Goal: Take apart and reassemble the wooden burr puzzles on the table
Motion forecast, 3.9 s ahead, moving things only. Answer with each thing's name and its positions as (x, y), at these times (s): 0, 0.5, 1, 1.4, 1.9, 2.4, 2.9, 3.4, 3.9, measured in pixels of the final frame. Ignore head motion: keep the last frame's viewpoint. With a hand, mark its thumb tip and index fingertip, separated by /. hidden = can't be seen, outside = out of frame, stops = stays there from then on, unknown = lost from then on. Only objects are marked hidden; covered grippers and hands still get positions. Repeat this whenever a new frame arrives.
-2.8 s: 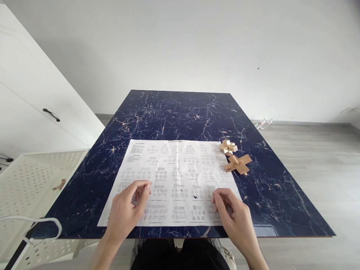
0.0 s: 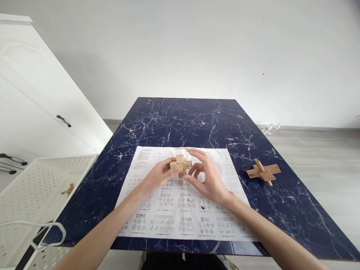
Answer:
pale wooden burr puzzle: (181, 165) (182, 170) (183, 170) (182, 169) (185, 176) (184, 177) (180, 172) (184, 179) (177, 162)
left hand: (182, 168)/(187, 162) (185, 177)/(187, 167) (186, 180)/(188, 170) (187, 181)/(185, 164) (183, 180)/(190, 179) (180, 175)/(192, 182) (170, 167)/(188, 178) (175, 176)/(191, 186) (182, 166)/(180, 154)
right hand: (185, 176)/(188, 156) (190, 173)/(189, 170) (192, 174)/(190, 170) (190, 169)/(191, 171) (192, 177)/(185, 175) (190, 181)/(184, 176) (190, 181)/(189, 162) (181, 196)/(183, 166) (188, 172)/(191, 156)

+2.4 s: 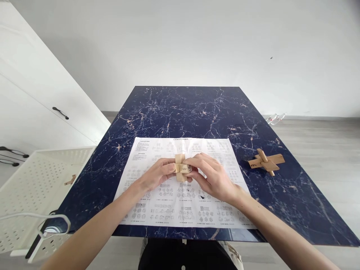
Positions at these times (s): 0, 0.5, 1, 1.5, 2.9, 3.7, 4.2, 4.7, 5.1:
pale wooden burr puzzle: (181, 168) (176, 162) (181, 170) (174, 152) (180, 158) (155, 153) (140, 150) stops
brown wooden cross puzzle: (266, 162) (266, 162) (266, 162) (266, 162) (266, 162) (266, 162) (266, 162) (264, 161) (238, 151)
left hand: (177, 166)/(190, 173) (166, 157)/(186, 168) (172, 167)/(189, 177) (180, 156)/(178, 145) (185, 170)/(181, 148) (151, 147)/(150, 141) (181, 167)/(182, 168) (180, 167)/(182, 168) (182, 167)/(182, 163)
right hand: (188, 172)/(181, 167) (188, 172)/(187, 152) (178, 187)/(180, 157) (187, 163)/(189, 146) (195, 152)/(193, 150) (190, 160)/(187, 157) (190, 162)/(187, 162) (266, 163)/(278, 161) (246, 152)/(247, 151)

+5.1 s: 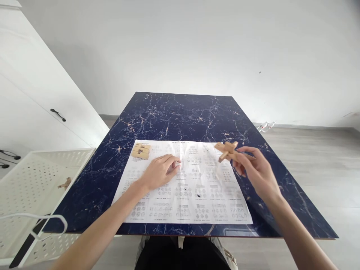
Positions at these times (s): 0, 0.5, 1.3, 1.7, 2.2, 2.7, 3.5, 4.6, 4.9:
brown wooden cross puzzle: (231, 152) (182, 168) (181, 166) (182, 169) (183, 171) (183, 167) (181, 164) (185, 176) (188, 173)
brown wooden slat with long slot: hidden hidden hidden hidden hidden hidden (186, 159) (198, 160) (201, 149)
left hand: (180, 167)/(181, 164) (188, 188)/(187, 154) (189, 186)/(187, 153) (190, 189)/(190, 156) (192, 193)/(191, 159) (191, 191)/(188, 152) (190, 181)/(180, 147) (187, 174)/(200, 162) (191, 178)/(197, 172)
right hand: (238, 153)/(239, 153) (193, 167)/(191, 164) (189, 174)/(189, 161) (190, 172)/(188, 173) (192, 170)/(190, 171) (187, 174)/(184, 170) (197, 162)/(196, 153) (198, 163)/(198, 167) (208, 149)/(208, 157)

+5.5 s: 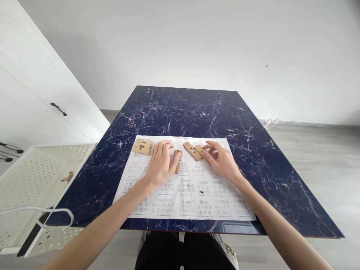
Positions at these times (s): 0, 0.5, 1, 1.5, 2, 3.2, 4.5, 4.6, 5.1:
brown wooden cross puzzle: (177, 161) (180, 166) (151, 178) (121, 170) stops
brown wooden slat with long slot: (203, 154) (186, 164) (155, 175) (135, 155) stops
left hand: (179, 154)/(175, 148) (192, 175)/(189, 154) (162, 178)/(152, 162) (170, 168)/(166, 153) (191, 165)/(191, 156) (189, 162)/(191, 155) (187, 160)/(188, 154) (183, 155)/(184, 150) (165, 142)/(153, 130)
right hand: (204, 151)/(204, 144) (196, 163)/(189, 153) (196, 163)/(191, 158) (196, 162)/(192, 159) (196, 155)/(194, 158) stops

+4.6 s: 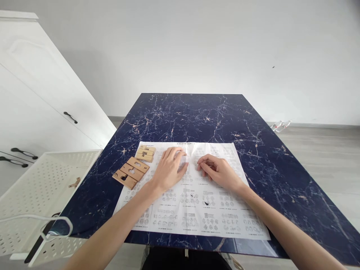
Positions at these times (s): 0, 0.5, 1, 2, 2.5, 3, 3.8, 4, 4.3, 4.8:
pale wooden burr puzzle: (145, 153) hidden hidden hidden hidden (169, 153) (178, 165) (178, 162) (185, 152) (188, 154)
pale notched wooden block: hidden hidden hidden hidden hidden hidden (193, 167) (198, 159) (204, 152) (204, 157)
left hand: (187, 163)/(188, 157) (168, 149)/(156, 136) (164, 148)/(150, 138) (160, 148)/(150, 140) (157, 148)/(150, 139) (172, 153)/(170, 141) (188, 179)/(179, 160) (189, 176)/(180, 157) (189, 159)/(187, 146) (186, 154)/(191, 160)
right hand: (200, 164)/(198, 167) (200, 164)/(198, 167) (201, 164)/(198, 168) (201, 165)/(199, 168) (201, 165)/(199, 168) (201, 164)/(198, 167) (195, 177)/(193, 170) (198, 167)/(199, 164) (207, 158)/(206, 157) (204, 170)/(204, 147)

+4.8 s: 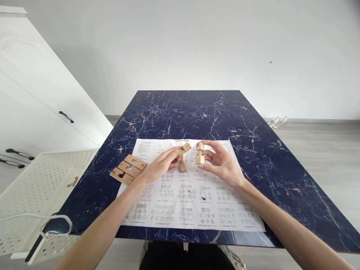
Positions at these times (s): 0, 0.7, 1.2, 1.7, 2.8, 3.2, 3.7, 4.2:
pale wooden burr puzzle: (183, 150) (196, 162) (193, 163) (191, 162) (179, 152) (182, 153) (183, 154) (189, 163)
pale notched wooden block: (200, 153) (193, 164) (192, 166) (193, 167) (177, 150) (180, 148) (182, 149) hidden
pale wooden key piece with narrow neck: (182, 165) hidden hidden hidden (187, 165) (193, 159) (195, 157) (193, 162)
left hand: (182, 151)/(187, 157) (191, 161)/(192, 162) (193, 164)/(190, 157) (195, 165)/(192, 155) (177, 144)/(181, 157) (181, 147)/(182, 158) (179, 148)/(190, 150) (188, 155)/(195, 154)
right hand: (199, 166)/(200, 143) (192, 174)/(192, 152) (193, 174)/(189, 155) (194, 172)/(187, 156) (186, 174)/(182, 164) (193, 162)/(193, 156) (203, 150)/(202, 157) (199, 156)/(198, 168)

